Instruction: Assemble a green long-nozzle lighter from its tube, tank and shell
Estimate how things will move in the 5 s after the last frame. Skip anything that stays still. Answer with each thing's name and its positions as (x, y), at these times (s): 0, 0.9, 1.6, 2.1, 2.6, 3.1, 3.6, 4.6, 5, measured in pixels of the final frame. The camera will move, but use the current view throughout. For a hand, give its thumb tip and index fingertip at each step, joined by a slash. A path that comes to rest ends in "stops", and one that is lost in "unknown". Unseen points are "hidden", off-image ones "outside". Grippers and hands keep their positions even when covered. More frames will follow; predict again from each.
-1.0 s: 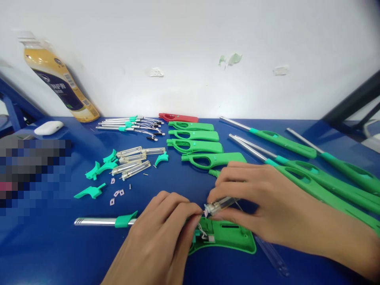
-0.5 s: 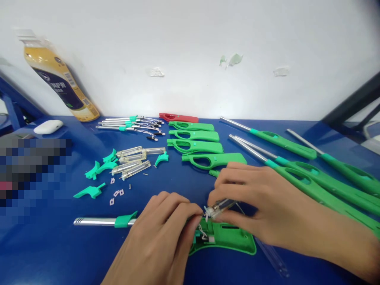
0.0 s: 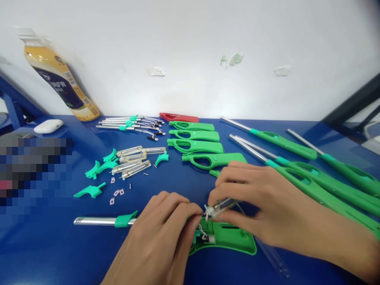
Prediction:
clear plastic fuel tank: (221, 207) (222, 207) (220, 210) (219, 211) (218, 212) stops
left hand: (189, 213)/(204, 217) (188, 211)/(202, 213) (189, 214)/(204, 220) (185, 213)/(200, 215) (187, 214)/(199, 220) (187, 214)/(198, 222) (196, 212)/(198, 216) (186, 214)/(198, 224) (191, 222)/(198, 208)
right hand: (210, 208)/(209, 208) (211, 207)/(210, 208) (217, 202)/(228, 213) (214, 207)/(223, 212) (217, 209)/(211, 221) (218, 209)/(214, 225) (217, 205)/(213, 219) (216, 208)/(211, 221) (213, 211)/(205, 214)

